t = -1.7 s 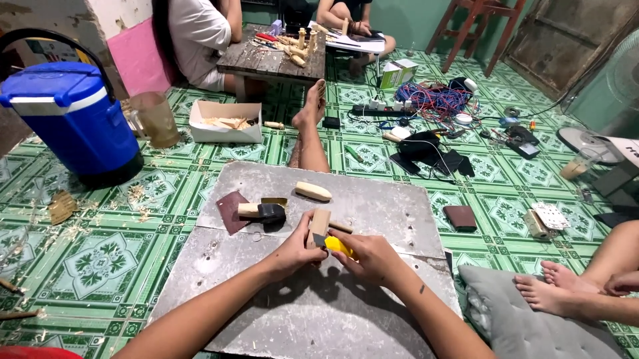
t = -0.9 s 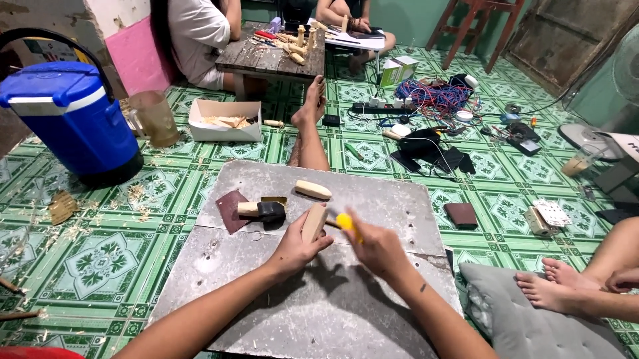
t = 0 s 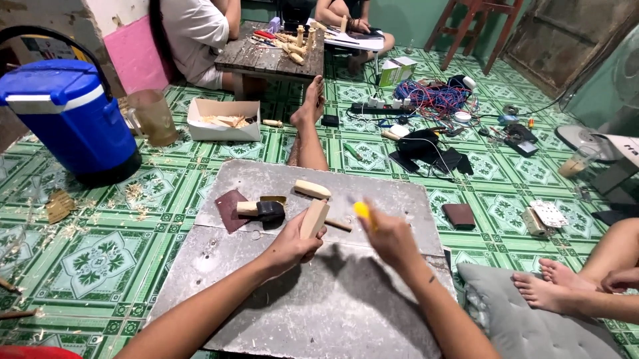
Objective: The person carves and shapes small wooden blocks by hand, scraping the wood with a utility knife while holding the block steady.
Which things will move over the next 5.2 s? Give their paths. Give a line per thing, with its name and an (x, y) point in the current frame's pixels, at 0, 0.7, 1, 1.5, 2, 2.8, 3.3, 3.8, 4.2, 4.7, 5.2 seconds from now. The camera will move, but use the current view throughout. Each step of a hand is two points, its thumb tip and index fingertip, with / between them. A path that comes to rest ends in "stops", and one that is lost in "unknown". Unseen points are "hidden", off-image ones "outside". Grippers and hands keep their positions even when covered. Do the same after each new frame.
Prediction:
rectangular wooden block: (313, 219) (317, 228) (314, 224) (318, 226) (318, 225) (321, 237) (326, 239) stops
yellow utility knife: (363, 212) (377, 203) (338, 240) (339, 235) (360, 214) (364, 213) (353, 223) (351, 230) stops
left hand: (320, 241)/(326, 219) (319, 254)/(333, 219) (320, 248)/(326, 228) (322, 251)/(333, 216) (318, 249)/(328, 209) (330, 244)/(334, 215) (329, 252)/(336, 224) (329, 250)/(336, 224) (334, 251)/(334, 224) stops
right hand: (361, 219)/(363, 196) (373, 208)/(381, 192) (335, 248)/(337, 230) (338, 241)/(338, 227) (362, 224)/(368, 211) (365, 218)/(361, 207) (358, 224)/(350, 221) (359, 226)/(349, 224) (353, 230)/(344, 230) stops

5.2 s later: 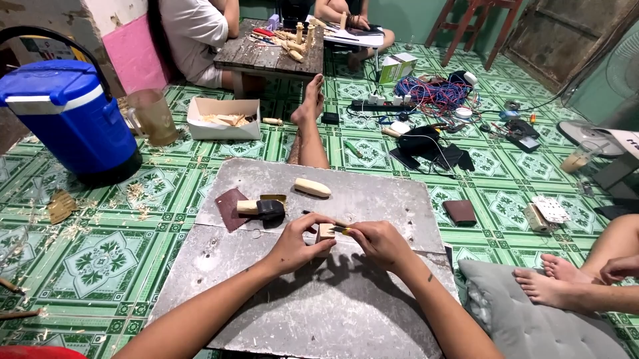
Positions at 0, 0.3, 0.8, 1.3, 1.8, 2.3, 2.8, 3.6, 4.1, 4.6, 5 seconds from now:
left hand: (334, 244)/(335, 224) (332, 239)/(332, 217) (333, 232)/(333, 227) (329, 229)/(329, 227) (331, 231)/(333, 226) (334, 228)/(333, 227) (332, 227)/(330, 228) (332, 241)/(331, 219) (331, 245)/(332, 220) (330, 248)/(333, 221) (323, 251)/(332, 228)
right hand: (352, 228)/(344, 231) (350, 228)/(343, 231) (350, 230)/(345, 233) (349, 229)/(347, 230) (350, 231)/(353, 234) stops

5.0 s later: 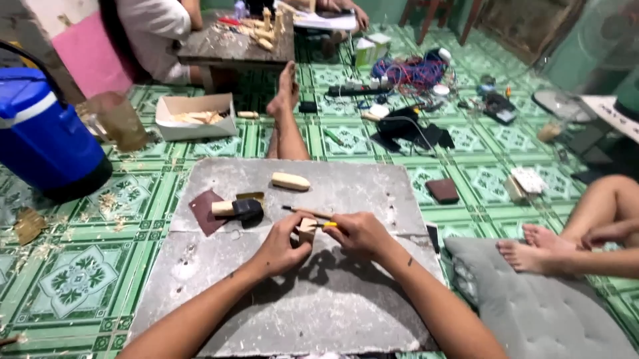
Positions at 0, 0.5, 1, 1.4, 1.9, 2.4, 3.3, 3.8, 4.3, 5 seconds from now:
rectangular wooden block: (307, 230) (307, 232) (300, 231) (299, 223) (301, 222) (299, 220) (296, 218) (298, 221) (297, 218) (291, 216)
yellow utility knife: (329, 225) (336, 224) (331, 217) (322, 221) (319, 227) (317, 225) (324, 220) (314, 229) (315, 225) (318, 220)
left hand: (308, 246)/(316, 223) (320, 246)/(316, 224) (302, 214)/(309, 218) (318, 236)/(310, 220) (324, 234)/(314, 223) (324, 230)/(313, 218) (320, 227)/(304, 223) (320, 235)/(309, 220) (323, 231)/(308, 218) (323, 226)/(302, 215)
right hand: (326, 228)/(339, 231) (333, 224)/(337, 231) (340, 220)/(326, 213) (322, 231)/(317, 210) (323, 235)/(314, 215) (322, 233)/(315, 213) (325, 228)/(322, 205) (318, 235)/(311, 216) (319, 231)/(314, 213) (324, 228)/(317, 207)

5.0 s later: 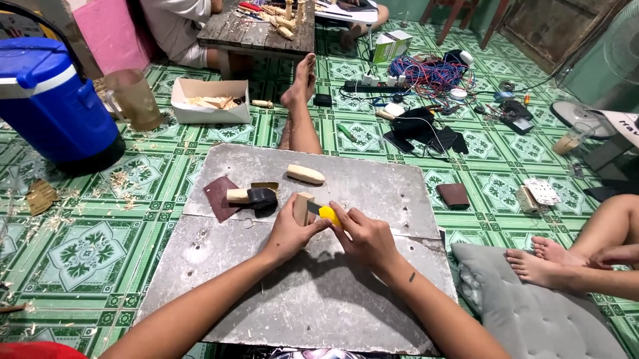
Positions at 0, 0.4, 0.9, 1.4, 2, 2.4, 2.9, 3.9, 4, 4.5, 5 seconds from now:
left hand: (335, 222)/(313, 209) (334, 227)/(318, 202) (335, 223)/(318, 204) (333, 215)/(314, 203) (330, 230)/(322, 217) (335, 220)/(320, 218) (330, 221)/(320, 205) (334, 222)/(319, 187) (332, 223)/(317, 188) stops

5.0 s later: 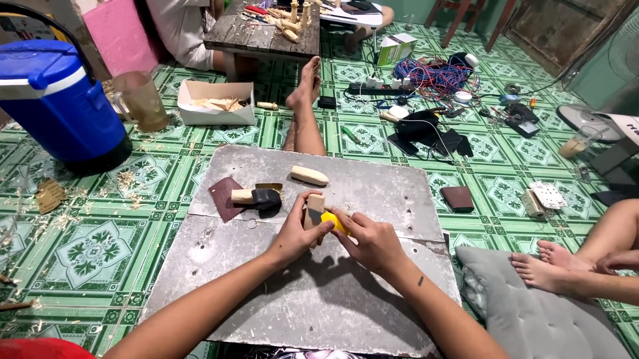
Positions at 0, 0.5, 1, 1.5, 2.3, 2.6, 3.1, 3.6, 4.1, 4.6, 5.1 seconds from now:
left hand: (332, 224)/(320, 193) (337, 236)/(329, 205) (337, 225)/(325, 213) (339, 228)/(329, 203) (338, 217)/(323, 205) (338, 234)/(328, 211) (341, 225)/(323, 214) (337, 226)/(323, 210) (336, 228)/(325, 212) (338, 225)/(323, 211) (338, 219)/(318, 215)

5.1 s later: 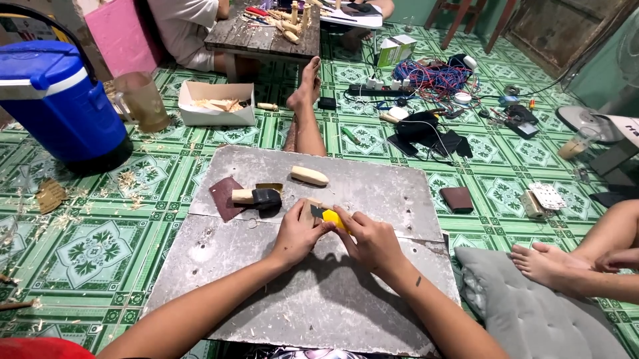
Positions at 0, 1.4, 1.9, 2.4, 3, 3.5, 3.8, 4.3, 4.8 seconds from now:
rectangular wooden block: (310, 212) (321, 237) (316, 237) stops
yellow utility knife: (333, 218) (342, 226) (357, 234) stops
gray lap table: (309, 239) (309, 239) (309, 239) (309, 239) (307, 234) (312, 234) (311, 225) (313, 164) (309, 141)
left hand: (338, 219)/(318, 215) (328, 233)/(319, 229) (325, 258)/(332, 249) (183, 220)/(162, 206) (134, 280)/(151, 281) (166, 287)/(158, 270) (180, 273)/(165, 255) (204, 191)/(192, 183) (215, 167)/(203, 158)
right hand: (337, 228)/(334, 206) (343, 235)/(325, 232) (400, 216)/(352, 227) (421, 255)/(431, 213) (436, 267)/(440, 247) (439, 264)/(443, 245) (431, 249)/(435, 233) (414, 186)/(421, 175) (398, 161)/(407, 157)

